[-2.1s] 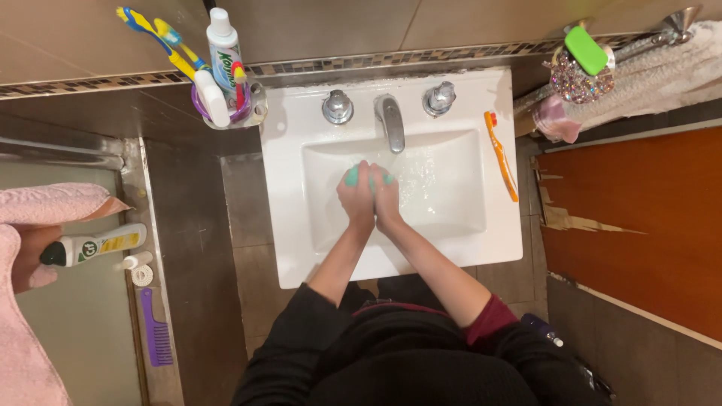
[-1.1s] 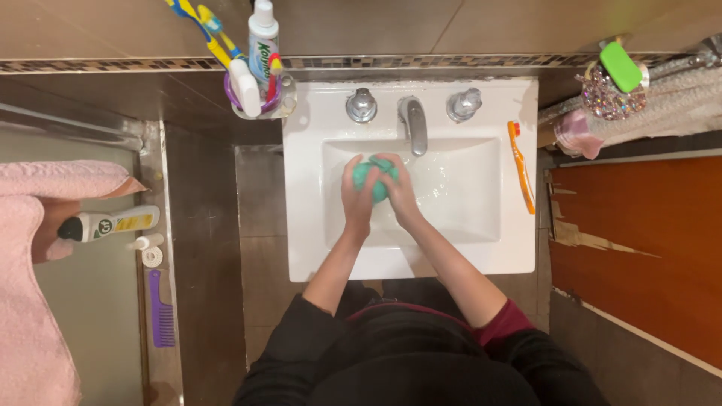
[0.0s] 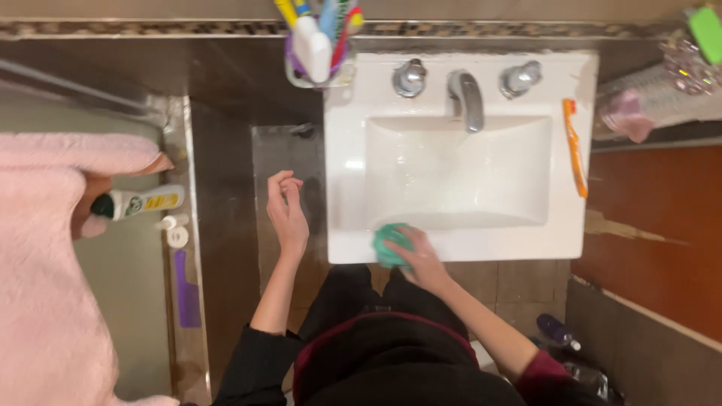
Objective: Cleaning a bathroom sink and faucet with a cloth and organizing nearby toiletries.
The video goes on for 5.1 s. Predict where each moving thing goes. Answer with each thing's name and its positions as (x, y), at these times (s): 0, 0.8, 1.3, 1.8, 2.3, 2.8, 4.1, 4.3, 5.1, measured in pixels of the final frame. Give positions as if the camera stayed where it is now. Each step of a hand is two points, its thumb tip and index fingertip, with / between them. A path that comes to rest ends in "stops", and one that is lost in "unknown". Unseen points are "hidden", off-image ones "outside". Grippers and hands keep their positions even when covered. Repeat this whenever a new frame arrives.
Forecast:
teal cleaning cloth: (391, 245) (541, 242) (562, 228) (591, 68) (562, 207) (492, 127) (550, 170) (531, 213) (392, 140)
orange toothbrush: (574, 148) (574, 148) (568, 151) (477, 219) (470, 216) (466, 238) (437, 218) (437, 210) (329, 239)
left hand: (290, 181)/(293, 173) (483, 199)/(488, 193) (573, 176)/(578, 173) (493, 230)/(507, 204) (486, 226)/(506, 203) (481, 247)/(501, 221) (450, 228)/(476, 207) (450, 221)/(479, 201) (355, 243)/(372, 221)
right hand: (403, 265)/(385, 243) (527, 249)/(550, 231) (545, 239)/(572, 217) (577, 85)/(595, 51) (568, 225)/(549, 205) (512, 140)/(497, 135) (556, 193)/(545, 163) (525, 228)/(530, 207) (390, 138)/(384, 135)

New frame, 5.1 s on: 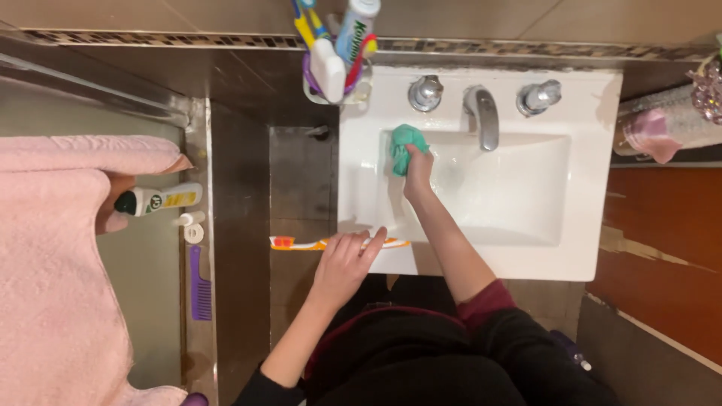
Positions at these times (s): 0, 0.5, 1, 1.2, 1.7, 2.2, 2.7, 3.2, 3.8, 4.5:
teal cleaning cloth: (406, 147) (403, 171) (401, 223) (399, 222) (392, 221) (392, 217) (392, 70) (339, 226) (453, 239) (375, 247)
orange toothbrush: (337, 244) (293, 217) (246, 53) (254, 70) (284, 60) (267, 68) stops
left hand: (363, 249)/(381, 228) (321, 209)/(331, 193) (285, 79)/(282, 83) (282, 93)/(276, 99) (314, 76)/(315, 60) (298, 76)/(296, 57) (318, 250)/(316, 237) (305, 242)/(301, 231) (341, 227)/(340, 217) (342, 208)/(339, 199)
right hand: (404, 145)/(398, 141) (399, 180)/(411, 170) (406, 240)/(410, 215) (404, 240)/(407, 214) (394, 238)/(398, 214) (392, 226)/(396, 206) (373, 99)/(383, 63) (345, 235)/(325, 220) (451, 249)/(440, 239) (391, 258)/(368, 236)

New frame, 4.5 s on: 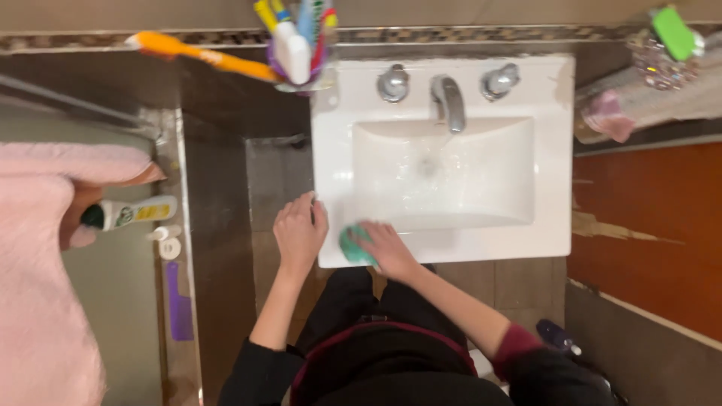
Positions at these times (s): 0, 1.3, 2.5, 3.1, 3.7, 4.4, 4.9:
teal cleaning cloth: (355, 244) (512, 143) (496, 164) (502, 150) (469, 198) (486, 179) (457, 175)
left hand: (317, 204)/(314, 196) (452, 184)/(446, 181) (485, 163)/(498, 132) (487, 157)/(492, 147) (480, 202)/(477, 196) (479, 172)/(477, 170) (451, 184)/(448, 173)
right hand: (372, 254)/(347, 233) (515, 159)/(510, 134) (482, 184)/(470, 163) (499, 161)/(503, 149) (480, 184)/(481, 175) (477, 191)/(479, 182) (460, 185)/(456, 167)

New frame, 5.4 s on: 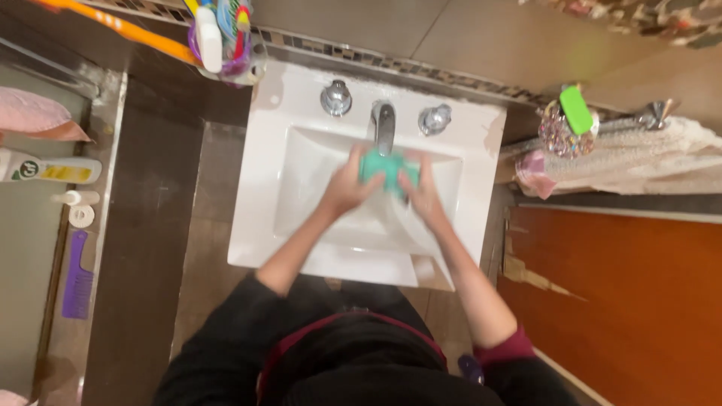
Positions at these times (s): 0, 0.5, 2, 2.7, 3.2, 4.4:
teal cleaning cloth: (388, 170) (388, 144) (453, 102) (449, 116) (316, 79) (341, 109)
left hand: (382, 176)/(370, 148) (378, 149)/(372, 131) (437, 110)/(434, 88) (433, 124)/(429, 106) (309, 96)/(301, 79) (319, 123)/(322, 104)
right hand: (398, 174)/(407, 156) (397, 146)/(408, 140) (458, 101)/(468, 97) (452, 115)/(462, 110) (334, 83)/(328, 57) (361, 124)/(354, 101)

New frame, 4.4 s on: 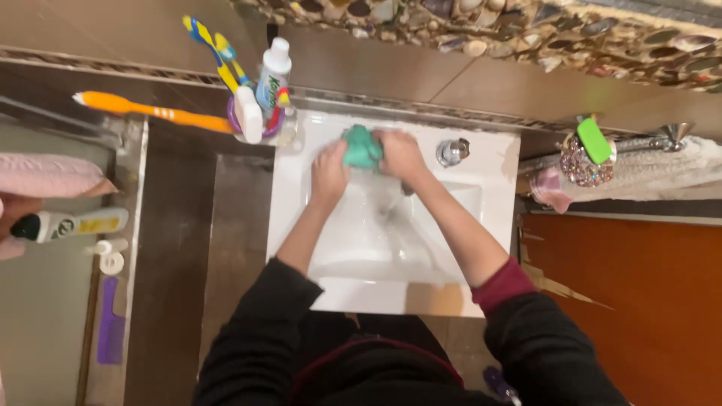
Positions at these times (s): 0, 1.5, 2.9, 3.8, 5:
teal cleaning cloth: (362, 148) (380, 201) (475, 188) (486, 203) (324, 187)
left hand: (342, 162)/(344, 145) (354, 203)/(362, 187) (465, 202)/(465, 192) (465, 212)/(472, 199) (293, 190)/(300, 185)
right hand: (382, 160)/(374, 139) (384, 207)/(397, 193) (500, 192)/(506, 172) (508, 207)/(506, 193) (326, 194)/(337, 182)

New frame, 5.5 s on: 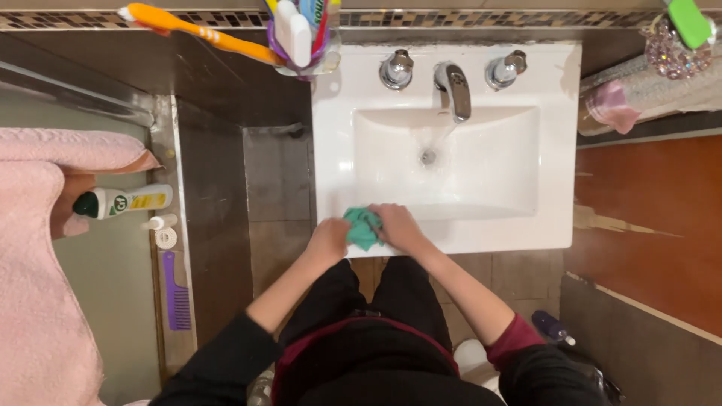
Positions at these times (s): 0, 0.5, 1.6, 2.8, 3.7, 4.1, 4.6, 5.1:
teal cleaning cloth: (362, 227) (520, 246) (311, 237) (257, 253) stops
left hand: (345, 240)/(346, 237) (517, 252)/(521, 251) (260, 318)/(247, 307) (245, 311)/(226, 310) (336, 335)/(326, 335) (324, 384)/(317, 385) outside outside
right hand: (374, 227)/(368, 216) (542, 255)/(547, 238) (264, 288)/(250, 273) (217, 283)/(199, 265) (305, 298)/(288, 288) (295, 328)/(284, 323) outside outside

